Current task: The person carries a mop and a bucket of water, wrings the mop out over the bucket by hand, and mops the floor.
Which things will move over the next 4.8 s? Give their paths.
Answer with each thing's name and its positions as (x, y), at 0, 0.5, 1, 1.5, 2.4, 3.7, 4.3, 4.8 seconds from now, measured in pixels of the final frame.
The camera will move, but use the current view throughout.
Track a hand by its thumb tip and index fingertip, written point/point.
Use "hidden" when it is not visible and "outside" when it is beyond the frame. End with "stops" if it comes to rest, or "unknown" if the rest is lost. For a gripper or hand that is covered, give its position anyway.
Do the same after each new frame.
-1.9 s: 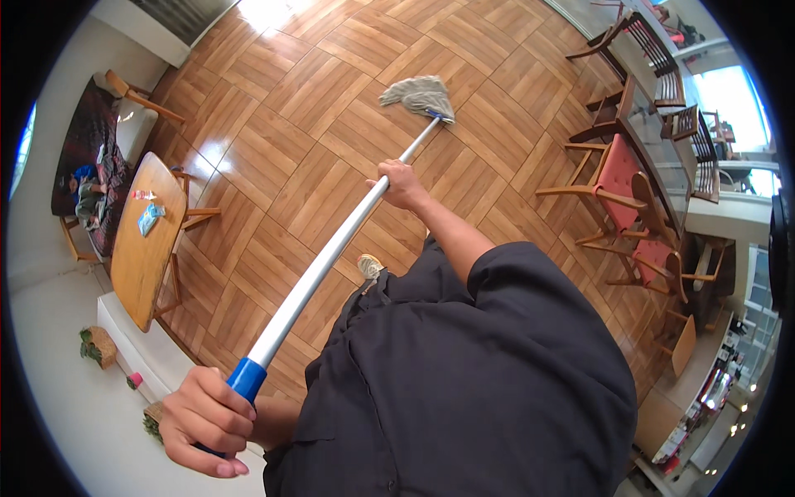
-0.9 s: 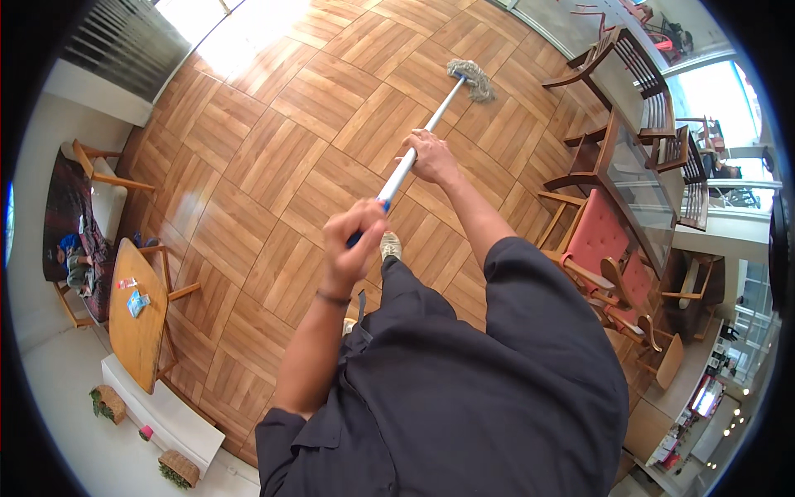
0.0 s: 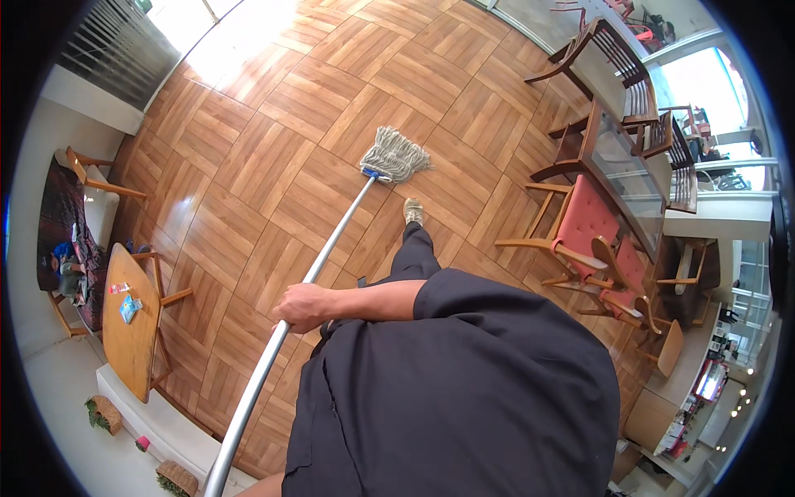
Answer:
string mop with silver handle and blue grip: (313, 273) (422, 68) (417, 82) (372, 235) (516, 43) (527, 41) (512, 87) (505, 148)
left hand: outside (376, 81)/(373, 114) (352, 124)/(343, 159) outside (494, 43)/(497, 58) (552, 24)/(541, 37) (497, 134)/(483, 164) (667, 447)/(628, 420)
right hand: (287, 324)/(296, 313) (406, 91)/(409, 84) (405, 105)/(405, 95) (341, 314)/(343, 298) (483, 69)/(484, 61) (492, 64)/(495, 62) (458, 127)/(462, 123) (471, 217)/(470, 210)

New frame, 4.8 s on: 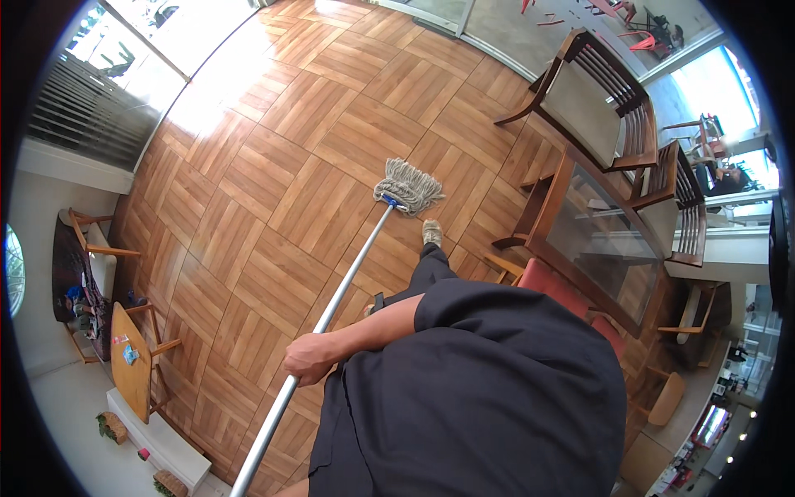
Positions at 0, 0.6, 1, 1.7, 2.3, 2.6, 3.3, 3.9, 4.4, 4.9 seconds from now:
string mop with silver handle and blue grip: (323, 322) (453, 96) (455, 113) (364, 310) (448, 208) (411, 273) (310, 437) (391, 329) (297, 452) outside
left hand: outside (392, 120)/(409, 115) (417, 137)/(428, 140) outside (291, 351)/(313, 347) (304, 384)/(327, 380) unknown
right hand: (300, 378)/(307, 367) (445, 117)/(447, 105) (439, 129)/(444, 114) (335, 352)/(340, 344) (444, 204)/(442, 197) (419, 244)/(420, 233) (307, 482)/(310, 467) (413, 285)/(412, 266) (318, 404)/(311, 404) outside

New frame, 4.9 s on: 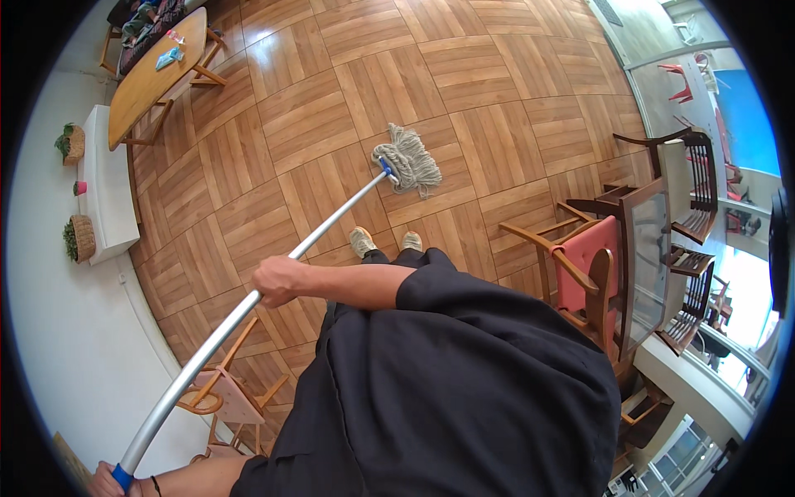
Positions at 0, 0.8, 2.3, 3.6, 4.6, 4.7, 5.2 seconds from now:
string mop with silver handle and blue grip: (296, 255) (480, 202) (213, 395) (260, 341) (184, 444) (177, 439) (130, 359)
right hand: (265, 295)/(273, 288) (481, 189)/(487, 172) (230, 411)/(229, 405) (306, 261)/(322, 266) (210, 423)/(209, 415) (203, 416)/(203, 410) (149, 332)/(146, 330)

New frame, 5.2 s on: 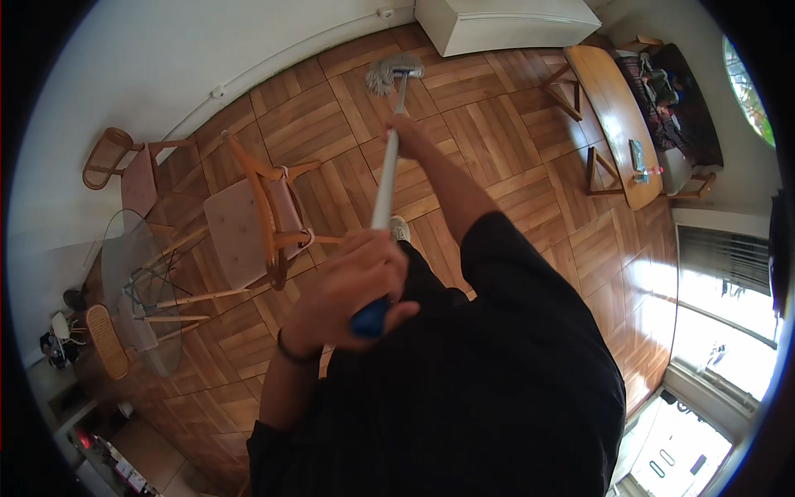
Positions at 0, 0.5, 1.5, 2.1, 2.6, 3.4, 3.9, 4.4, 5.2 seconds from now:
string mop with silver handle and blue grip: (391, 149) (329, 276) (335, 167) (338, 390) (323, 266) (327, 380) (339, 384) (385, 337) (497, 476)
left hand: (417, 313)/(384, 302) outside (322, 283)/(309, 290) outside (366, 473)/(343, 468) outside unknown
right hand: (386, 136)/(390, 132) (337, 254)/(339, 237) (345, 151)/(344, 143) (344, 402)/(344, 395) (346, 242)/(338, 237) (329, 342)/(332, 324) (291, 418)/(290, 402) (370, 406)/(373, 383) (493, 447)/(491, 448)

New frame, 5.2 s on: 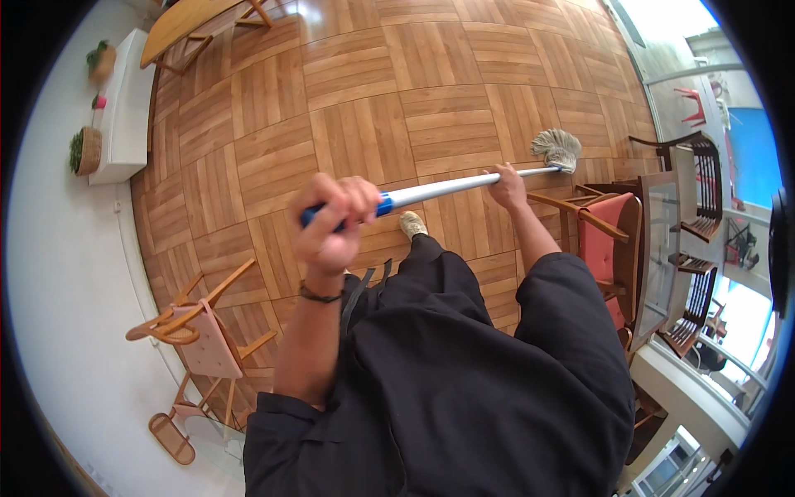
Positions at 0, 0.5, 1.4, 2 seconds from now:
string mop with silver handle and blue grip: (482, 180) (199, 317) (256, 274) (570, 167)
left hand: (332, 191)/(337, 207) outside/(138, 496) outside (557, 252)/(540, 236)
right hand: (486, 169)/(493, 172) (227, 281)/(227, 276) (259, 308)/(263, 301) (534, 154)/(540, 159)

